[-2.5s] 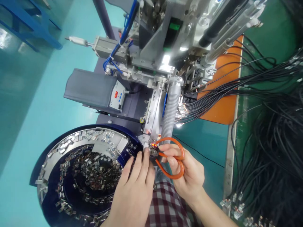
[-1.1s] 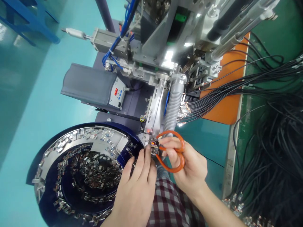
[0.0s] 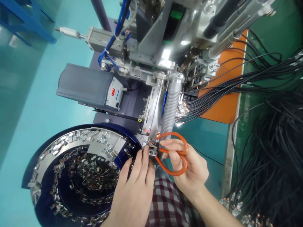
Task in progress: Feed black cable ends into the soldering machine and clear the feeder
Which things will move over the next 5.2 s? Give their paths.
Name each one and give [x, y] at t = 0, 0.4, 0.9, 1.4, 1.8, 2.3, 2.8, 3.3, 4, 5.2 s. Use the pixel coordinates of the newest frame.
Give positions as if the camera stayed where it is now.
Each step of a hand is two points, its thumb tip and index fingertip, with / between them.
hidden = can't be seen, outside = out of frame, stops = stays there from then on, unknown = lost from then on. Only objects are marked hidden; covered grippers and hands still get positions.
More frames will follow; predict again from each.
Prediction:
orange-handled scissors: [169, 151] [166, 154] [168, 153] [177, 157] [170, 156] [167, 154] [170, 154] [167, 154] [171, 155] [168, 153]
left hand: [153, 174]/[153, 159] [151, 173]/[152, 158] [146, 163]/[151, 156] [146, 163]/[151, 152] [147, 164]/[151, 154] [147, 164]/[151, 154] [148, 164]/[151, 155] [146, 163]/[150, 154] [146, 162]/[150, 159] [146, 163]/[151, 159]
right hand: [170, 153]/[165, 149] [167, 155]/[162, 152] [169, 155]/[165, 150] [178, 160]/[175, 153] [171, 158]/[168, 152] [170, 158]/[165, 152] [171, 158]/[165, 153] [169, 157]/[163, 151] [171, 158]/[166, 152] [169, 155]/[165, 150]

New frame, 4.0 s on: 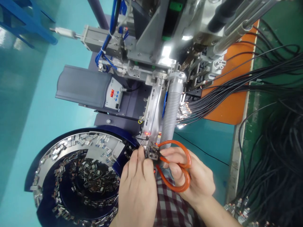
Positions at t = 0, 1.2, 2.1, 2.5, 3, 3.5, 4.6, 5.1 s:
orange-handled scissors: [171, 163] [168, 160] [190, 167] [207, 180] [175, 150] [167, 140] [177, 155] [177, 160]
left hand: [146, 167]/[150, 163] [146, 167]/[151, 164] [142, 169]/[149, 166] [132, 172]/[146, 165] [135, 180]/[142, 164] [137, 178]/[145, 165] [138, 174]/[153, 167] [137, 175]/[151, 173]
right hand: [172, 166]/[166, 160] [169, 162]/[165, 157] [194, 169]/[188, 163] [214, 182]/[204, 175] [171, 142]/[173, 145] [164, 138]/[166, 139] [174, 149]/[175, 152] [172, 155]/[174, 155]

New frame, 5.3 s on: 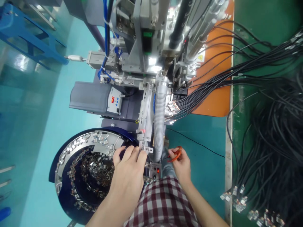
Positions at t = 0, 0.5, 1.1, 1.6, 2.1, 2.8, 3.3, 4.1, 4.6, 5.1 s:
orange-handled scissors: [176, 155] [175, 157] [175, 160] [179, 164] [184, 171] [159, 197] [155, 215] [150, 207] [151, 196] [151, 192]
left hand: [133, 164]/[146, 164] [132, 165]/[144, 167] [133, 165]/[145, 165] [133, 163]/[145, 166] [123, 164]/[135, 167] outside/[142, 222] outside/[140, 195] [136, 220]/[139, 190] [139, 217]/[134, 193] [139, 217]/[133, 193]
right hand: [170, 151]/[173, 152] [169, 153]/[172, 154] [170, 156]/[171, 158] [179, 163]/[176, 163] [185, 168]/[180, 168] [161, 203]/[156, 198] [158, 221]/[151, 212] [153, 212]/[146, 206] [153, 199]/[147, 195] [153, 194]/[147, 191]

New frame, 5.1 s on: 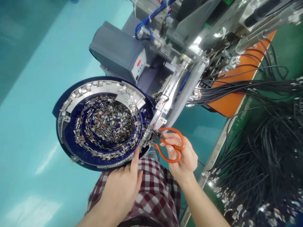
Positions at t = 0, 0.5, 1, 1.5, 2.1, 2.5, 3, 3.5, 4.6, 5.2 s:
orange-handled scissors: [168, 144] [167, 143] [171, 140] [166, 146] [171, 143] [166, 147] [166, 148] [161, 154] [166, 144] [169, 144]
right hand: [168, 146]/[165, 142] [167, 145]/[164, 143] [170, 142]/[167, 138] [166, 148]/[163, 145] [171, 145]/[167, 142] [167, 148]/[162, 146] [166, 150]/[162, 147] [161, 159]/[157, 153] [166, 146]/[163, 143] [169, 146]/[165, 142]

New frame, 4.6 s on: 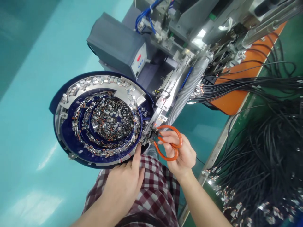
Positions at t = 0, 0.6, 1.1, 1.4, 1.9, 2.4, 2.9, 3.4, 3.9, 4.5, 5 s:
orange-handled scissors: [166, 142] [169, 142] [164, 146] [164, 148] [166, 147] [167, 148] [156, 152] [162, 153] [166, 149] stops
right hand: [166, 144]/[163, 141] [170, 144]/[166, 140] [164, 148]/[160, 145] [164, 150]/[160, 147] [166, 148]/[162, 145] [167, 149]/[162, 145] [158, 155]/[153, 151] [161, 153]/[157, 149] [166, 150]/[162, 146] stops

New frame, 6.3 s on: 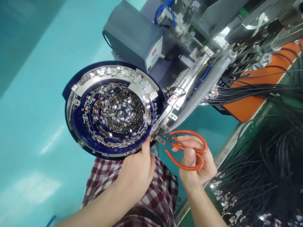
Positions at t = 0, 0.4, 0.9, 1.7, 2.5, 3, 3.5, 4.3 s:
orange-handled scissors: [183, 148] [173, 145] [177, 147] [178, 144] [176, 145] [176, 144] [178, 148] [175, 145]
left hand: [149, 155]/[148, 137] [149, 159]/[151, 140] [147, 160]/[151, 137] [139, 160]/[150, 141] [145, 158]/[146, 137] [143, 161]/[146, 141] [142, 163]/[145, 144] [142, 165]/[144, 145]
right hand: [189, 149]/[185, 143] [172, 146]/[169, 141] [181, 146]/[176, 142] [179, 145]/[177, 140] [176, 147]/[173, 143] [175, 144]/[172, 141] [177, 149]/[175, 145] [175, 147]/[171, 143]

